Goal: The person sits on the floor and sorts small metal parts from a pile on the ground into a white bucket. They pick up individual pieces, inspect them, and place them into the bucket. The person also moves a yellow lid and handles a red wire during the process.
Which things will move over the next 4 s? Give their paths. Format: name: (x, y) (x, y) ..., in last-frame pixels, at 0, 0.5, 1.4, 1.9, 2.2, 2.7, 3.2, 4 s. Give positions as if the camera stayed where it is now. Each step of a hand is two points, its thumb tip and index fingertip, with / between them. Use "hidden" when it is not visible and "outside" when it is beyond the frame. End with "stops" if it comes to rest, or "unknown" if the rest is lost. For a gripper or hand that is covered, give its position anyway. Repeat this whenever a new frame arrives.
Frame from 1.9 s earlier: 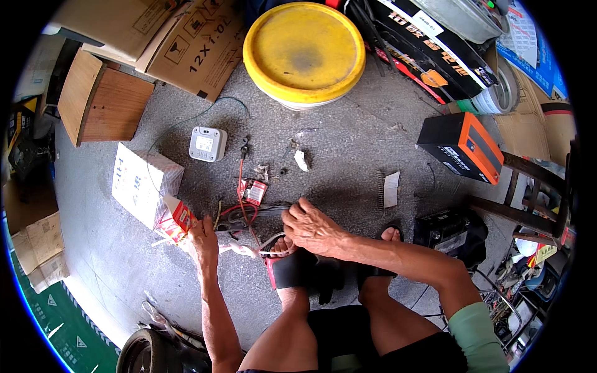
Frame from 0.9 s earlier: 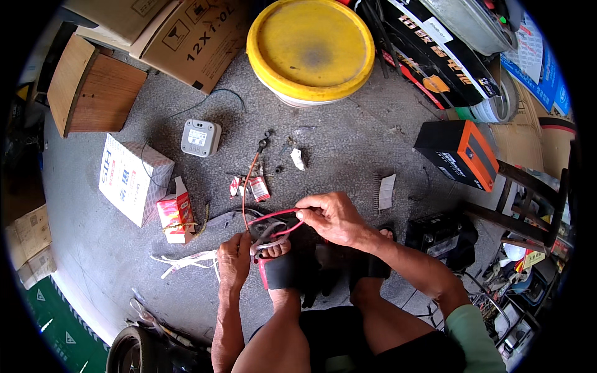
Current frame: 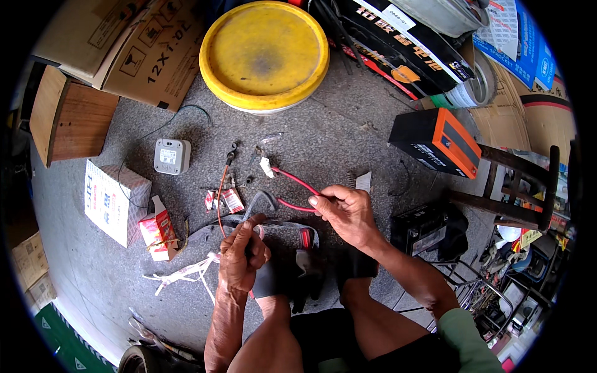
short red wire: (310, 190) (301, 210) (306, 217) (303, 219) (297, 230) (297, 232) (298, 203) (306, 225)
grey elastic strap: (261, 207) (252, 216) (246, 203) (245, 205) (255, 212) stops
left hand: (247, 223)/(262, 220) (271, 218)/(286, 227) (230, 214)/(250, 208) (250, 218)/(261, 207) (252, 218)/(262, 204) (249, 218)/(263, 211) (240, 215)/(250, 204) (255, 219)/(266, 214)
right hand: (313, 203)/(317, 203) (300, 222)/(310, 224) (315, 194)/(313, 202) (320, 194)/(317, 202) (317, 199)/(314, 208) (318, 196)/(315, 209) (340, 184)/(323, 190) (314, 204)/(307, 215)

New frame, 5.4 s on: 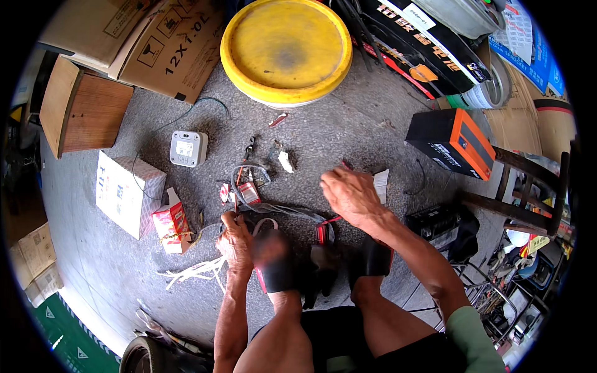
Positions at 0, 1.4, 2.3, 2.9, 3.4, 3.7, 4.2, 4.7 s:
short red wire: (340, 217) (261, 193) stops
grey elastic strap: (269, 207) (344, 195) (391, 172) (306, 161) (276, 119) stops
square grey-white plastic device: (188, 148) (188, 148) (188, 148) (188, 148) (188, 148) (187, 150) (236, 170) (341, 155)
left hand: (239, 218)/(234, 216) (212, 232)/(225, 242) (222, 225)/(232, 234) (235, 225)/(248, 234) (232, 224)/(244, 234) (206, 234)/(219, 240) (169, 239)/(181, 240) (211, 220)/(224, 231)
right hand: (327, 187)/(331, 184) (390, 199)/(384, 203) (403, 183)/(402, 177) (322, 170)/(314, 150) (273, 184)/(271, 167) (196, 171)/(192, 152) (236, 191)/(236, 150) (347, 136)/(336, 135)

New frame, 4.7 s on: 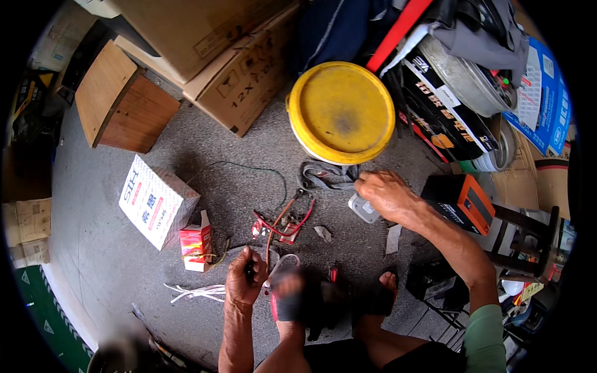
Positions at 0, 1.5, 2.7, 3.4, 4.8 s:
square grey-white plastic device: (365, 207) (394, 188) stops
black battery: (430, 281) (430, 281) (424, 278) (400, 204) (417, 160)
left hand: (242, 248)/(253, 260) (286, 234)/(292, 248) (300, 241)/(305, 254) (301, 249)/(306, 263) (325, 282)/(324, 301)
right hand: (375, 193)/(366, 190) (446, 202)/(477, 176) (417, 300)/(417, 272) (379, 216)/(387, 180) (290, 227)/(283, 215)

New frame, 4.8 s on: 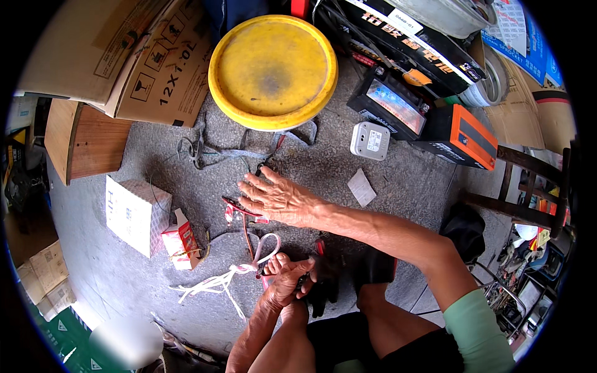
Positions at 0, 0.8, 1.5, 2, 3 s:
short red wire: (243, 210) (329, 235) (453, 189) (389, 174) (383, 237)
grey elastic strap: (243, 151) (243, 151) (243, 151) (243, 151) (263, 189)
black rubber glove: (325, 284) (322, 282) (394, 198) (387, 185) (387, 185)
orange wire with terminals: (246, 227) (282, 236) (455, 126) (337, 173) (366, 264)
white cord bundle: (229, 275) (229, 275) (238, 297) (239, 307) (219, 323)
left hand: (309, 258)/(313, 278) (234, 254)/(244, 252) (244, 292)/(234, 278) (255, 302)/(254, 299) (263, 234)/(274, 231)
right hand: (259, 207)/(248, 195) (324, 265)/(322, 250) (442, 218)/(435, 206) (385, 203)/(386, 190) (384, 249)/(394, 241)

